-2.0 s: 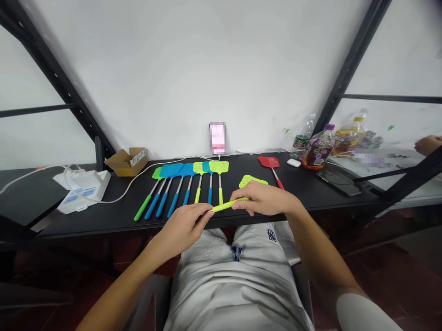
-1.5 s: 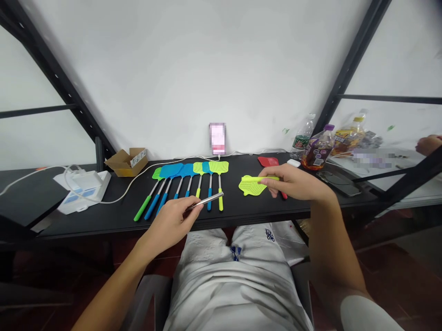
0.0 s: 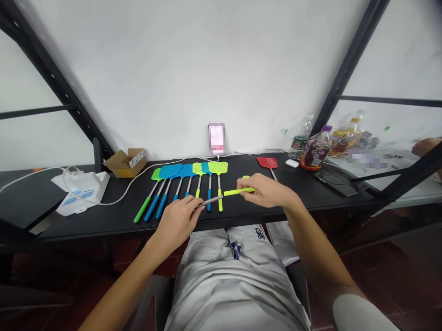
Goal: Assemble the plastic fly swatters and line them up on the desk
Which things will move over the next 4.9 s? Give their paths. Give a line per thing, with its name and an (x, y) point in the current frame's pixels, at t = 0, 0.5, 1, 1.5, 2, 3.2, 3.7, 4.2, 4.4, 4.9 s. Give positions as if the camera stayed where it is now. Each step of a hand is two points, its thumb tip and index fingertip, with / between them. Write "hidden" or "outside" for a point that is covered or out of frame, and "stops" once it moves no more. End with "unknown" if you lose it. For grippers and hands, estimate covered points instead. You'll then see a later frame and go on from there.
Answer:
lime green swatter head: (246, 178) (246, 178) (246, 178) (246, 178) (246, 178) (250, 190) (250, 174) (247, 173) (247, 174) (243, 179)
lime green handle grip: (239, 191) (239, 193) (237, 193) (223, 208) (223, 205) hidden hidden hidden hidden hidden
metal swatter rod: (207, 201) (207, 203) (207, 204) (193, 215) (200, 208) (209, 189) (221, 199) (221, 200) (221, 201) (218, 206)
left hand: (202, 206)/(203, 206) (203, 207)/(204, 206) (203, 207)/(207, 206) (206, 214)/(209, 214) (201, 214)/(207, 207) (207, 208)/(211, 207) (217, 210)/(219, 213) (217, 210)/(220, 214) (217, 211)/(220, 217) (215, 216)/(215, 224)
right hand: (245, 195)/(246, 197) (245, 196)/(245, 199) (245, 195)/(242, 200) (230, 211)/(228, 216) (227, 206)/(230, 213) (248, 196)/(256, 185) (255, 167)/(251, 167) (253, 166)/(248, 167) (253, 166)/(248, 167) (249, 174)/(240, 167)

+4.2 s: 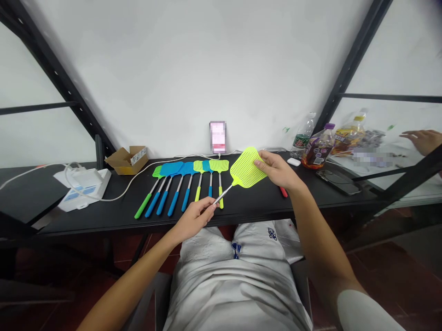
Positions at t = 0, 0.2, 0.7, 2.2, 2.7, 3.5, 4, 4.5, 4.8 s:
lime green swatter head: (248, 167) (248, 168) (245, 172) (164, 142) (177, 162) (179, 167) stops
lime green handle grip: hidden hidden hidden (183, 210) (156, 205) hidden hidden hidden hidden
metal swatter rod: (222, 196) (222, 197) (218, 201) (177, 176) (168, 182) (172, 182) stops
left hand: (218, 206)/(221, 210) (218, 207)/(220, 213) (215, 211)/(215, 219) (188, 188)/(188, 189) (170, 190)/(169, 194) stops
right hand: (254, 162)/(249, 163) (255, 161)/(250, 163) (251, 168)/(241, 162) (199, 220)/(205, 226) (204, 215)/(210, 221) (205, 222)/(210, 227) stops

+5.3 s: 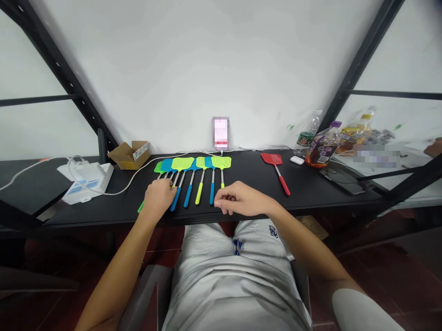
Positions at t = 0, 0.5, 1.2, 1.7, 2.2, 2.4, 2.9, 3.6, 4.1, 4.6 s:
red swatter head: (272, 159) (272, 159) (238, 138) (285, 128) (279, 141) (258, 151) (250, 179) (243, 187) (240, 182) (242, 182)
red handle grip: (285, 186) (285, 186) (278, 191) (232, 207) (221, 208) (219, 212) (199, 217) (167, 225) hidden hidden
metal swatter rod: (278, 171) (278, 171) (258, 163) (252, 173) (243, 182) (231, 194) (217, 199) (207, 204) hidden hidden
left hand: (175, 187)/(172, 191) (197, 194)/(194, 195) (231, 238)/(228, 241) (228, 221)/(223, 213) (222, 214)/(221, 217) (223, 212)/(223, 208) (219, 203)/(216, 212) (215, 200)/(199, 213) stops
right hand: (216, 206)/(217, 211) (269, 171)/(281, 167) (257, 167)/(259, 171) (246, 178)/(245, 178) (255, 155)/(249, 167) (234, 170)/(230, 180) (257, 167)/(252, 173) (261, 172)/(250, 181) (256, 182)/(247, 163) (257, 176)/(247, 176)

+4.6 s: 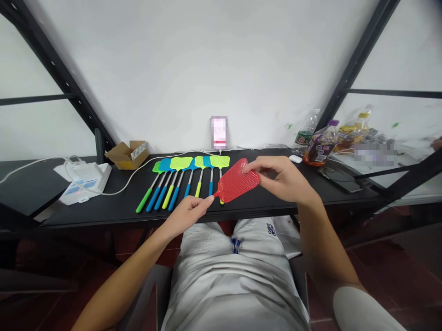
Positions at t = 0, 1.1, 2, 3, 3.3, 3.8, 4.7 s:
red swatter head: (238, 181) (232, 174) (254, 175) stops
red handle grip: hidden (176, 237) (189, 237) (225, 201) (227, 200) (226, 199) (224, 203)
metal swatter rod: hidden (211, 200) (215, 204) (249, 183) (251, 183) (260, 177) (263, 179)
left hand: (215, 197)/(195, 215) (215, 198)/(198, 219) (223, 214)/(213, 221) (221, 210)/(221, 217) (222, 209)/(216, 219) stops
right hand: (254, 175)/(244, 175) (249, 167)/(251, 166) (255, 167)/(259, 164) (259, 169)/(267, 181) (261, 169)/(270, 181) (281, 154)/(287, 170) (260, 170)/(266, 170)

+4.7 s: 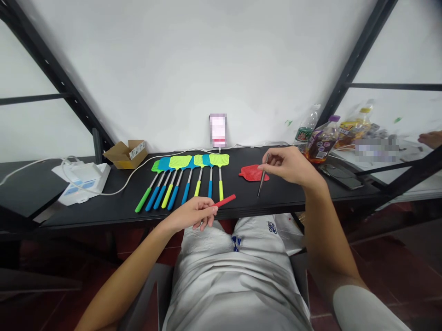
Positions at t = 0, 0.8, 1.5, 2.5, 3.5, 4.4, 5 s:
red handle grip: (223, 202) (221, 202) (220, 204) (218, 201) (210, 199) (195, 217) (195, 216)
metal swatter rod: (263, 177) (266, 179) (266, 180) (251, 171) (226, 178) (220, 186) (221, 186)
left hand: (221, 209)/(215, 218) (216, 200)/(217, 202) (216, 205)/(218, 209) (216, 208)/(217, 215) (214, 206)/(213, 212) (213, 202)/(214, 206) (214, 202)/(215, 206)
right hand: (260, 168)/(266, 168) (260, 192)/(250, 191) (259, 196)/(248, 194) (238, 189)/(231, 186) (222, 171)/(213, 182) (248, 170)/(263, 167) (249, 176)/(259, 168)

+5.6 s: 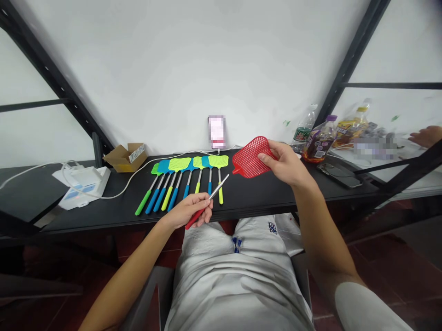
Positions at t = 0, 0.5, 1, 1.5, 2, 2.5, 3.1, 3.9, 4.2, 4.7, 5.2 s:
red swatter head: (252, 158) (248, 161) (250, 164) (250, 166) (251, 169) (250, 167) (247, 168) (244, 158) (200, 147) (189, 160) (190, 162)
red handle grip: (195, 217) (194, 217) (194, 218) (189, 224) (189, 225) hidden hidden (185, 199) (165, 212) (173, 206) (179, 202)
metal swatter rod: (219, 188) (220, 189) (223, 193) (222, 193) (224, 194) (222, 195) (221, 195) (211, 184) (185, 173) (182, 175) (185, 176)
left hand: (213, 201)/(211, 208) (212, 202)/(214, 209) (212, 206)/(216, 212) (214, 206)/(218, 212) (216, 207)/(218, 213) (214, 208)/(217, 213) (213, 207)/(217, 213) (203, 198)/(202, 199) (183, 183)/(180, 188) (181, 184)/(179, 188) (184, 183)/(181, 187)
right hand: (258, 155)/(250, 149) (252, 157)/(245, 152) (254, 160)/(245, 154) (252, 160)/(246, 158) (249, 164)/(248, 165) (252, 171)/(244, 159) (248, 174)/(243, 165) (261, 143)/(261, 146) (263, 146)/(264, 150) (256, 151)/(257, 157) (255, 154)/(256, 158)

